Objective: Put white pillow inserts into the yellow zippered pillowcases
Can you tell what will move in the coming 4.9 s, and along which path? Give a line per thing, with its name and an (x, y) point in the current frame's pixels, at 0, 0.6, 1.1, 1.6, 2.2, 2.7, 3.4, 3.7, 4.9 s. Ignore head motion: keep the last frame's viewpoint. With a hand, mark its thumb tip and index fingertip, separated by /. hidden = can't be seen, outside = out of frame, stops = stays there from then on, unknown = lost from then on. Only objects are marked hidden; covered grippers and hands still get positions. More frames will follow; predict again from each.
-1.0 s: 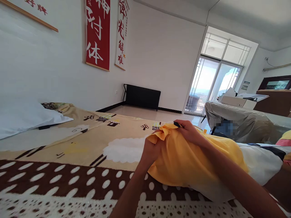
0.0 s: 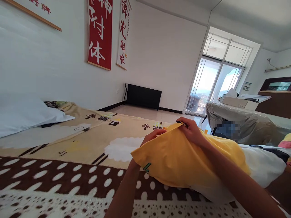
yellow pillowcase with carrot print: (189, 159) (193, 160) (196, 160) (197, 162) (194, 161) (194, 162) (192, 162) (192, 165) (190, 161)
white pillow insert with navy stripe: (257, 166) (257, 169) (259, 169) (259, 169) (260, 170) (260, 170) (262, 171) (261, 171) (264, 171)
right hand: (179, 126)/(176, 127) (176, 134)/(169, 135) (177, 127)/(173, 128) (173, 137)/(168, 132) (173, 136)/(175, 135) (174, 139)/(171, 135) (178, 142)/(171, 139) (178, 146)/(165, 150) (177, 134)/(171, 132)

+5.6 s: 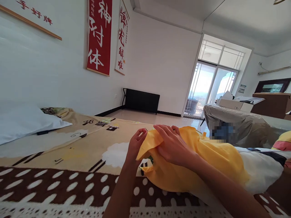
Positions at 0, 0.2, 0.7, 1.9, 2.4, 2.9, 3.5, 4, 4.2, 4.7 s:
left hand: (148, 133)/(145, 132) (149, 135)/(147, 135) (154, 141)/(152, 139) (156, 143)/(158, 140) (151, 144)/(147, 147) unknown
right hand: (162, 144)/(154, 129) (159, 137)/(156, 140) (158, 130)/(160, 137) (159, 138)/(157, 139) (161, 138)/(159, 140) (163, 135)/(162, 138) (162, 135)/(161, 138) (166, 130)/(169, 135) (171, 127)/(175, 133) (158, 138)/(154, 133)

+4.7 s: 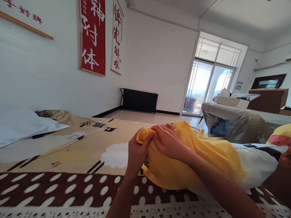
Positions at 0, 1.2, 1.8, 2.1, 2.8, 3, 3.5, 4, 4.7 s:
left hand: (154, 134)/(151, 135) (152, 135)/(149, 134) (152, 135)/(148, 137) (153, 134)/(149, 137) (153, 134)/(152, 141) (151, 135)/(151, 140) (150, 136)/(150, 132) (157, 138)/(154, 135) (143, 135)/(150, 139)
right hand: (155, 137)/(151, 132) (155, 134)/(152, 136) (154, 136)/(154, 137) (154, 137)/(155, 136) (151, 143)/(156, 140) (151, 141)/(155, 141) (153, 133)/(155, 135) (155, 131)/(155, 133) (160, 136)/(157, 137)

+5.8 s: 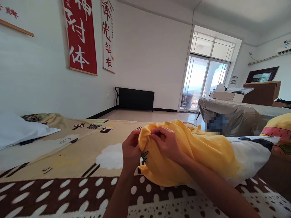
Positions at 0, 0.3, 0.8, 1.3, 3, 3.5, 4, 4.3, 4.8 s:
yellow pillowcase with carrot print: (187, 153) (188, 153) (189, 153) (183, 153) (161, 137) (149, 169) (148, 172) (149, 164) (144, 168)
white pillow insert with navy stripe: (246, 157) (246, 158) (247, 158) (246, 158) (242, 167) (219, 179) (221, 177) (216, 168) (214, 173)
left hand: (149, 139)/(145, 136) (148, 138)/(148, 137) (149, 137)/(147, 139) (136, 138)/(137, 140) unknown
right hand: (151, 135)/(151, 137) (151, 134)/(151, 136) (152, 136)/(149, 140) (157, 130)/(154, 130) (212, 119)/(212, 115) (208, 144)/(198, 127) (191, 134)/(184, 131) (200, 123)/(194, 122) (199, 136)/(188, 126)

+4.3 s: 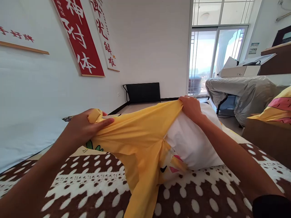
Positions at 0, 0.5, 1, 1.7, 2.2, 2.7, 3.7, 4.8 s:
yellow pillowcase with carrot print: (136, 139) (132, 142) (133, 139) (133, 141) (126, 135) (119, 123) (133, 148) (166, 101)
white pillow insert with navy stripe: (193, 139) (191, 141) (190, 140) (191, 142) (193, 139) (202, 149) (194, 161) (212, 130)
right hand: (185, 105)/(180, 105) (179, 115)/(170, 109) (183, 107)/(176, 104) (182, 109)/(180, 105) (191, 102)/(191, 102) (187, 95)/(191, 95) (175, 128)/(173, 130) (164, 133)/(161, 135)

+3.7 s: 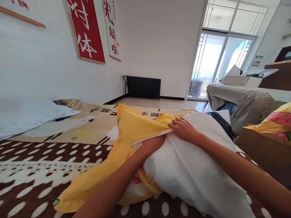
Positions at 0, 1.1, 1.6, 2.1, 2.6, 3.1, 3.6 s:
yellow pillowcase with carrot print: (127, 142) (168, 99) (174, 124) (174, 115) (172, 124) (163, 128) (166, 139)
white pillow insert with navy stripe: (193, 165) (218, 135) (187, 154) (162, 143) (174, 139) stops
left hand: (168, 132)/(170, 125) (172, 131)/(173, 126) (154, 137)/(158, 141) (152, 122)/(153, 121) (164, 143)/(170, 141) unknown
right hand: (174, 127)/(171, 129) (163, 131)/(159, 133) (194, 121)/(197, 116) (182, 125)/(186, 123) (188, 140)/(186, 139) (204, 130)/(202, 132) (204, 125)/(199, 129)

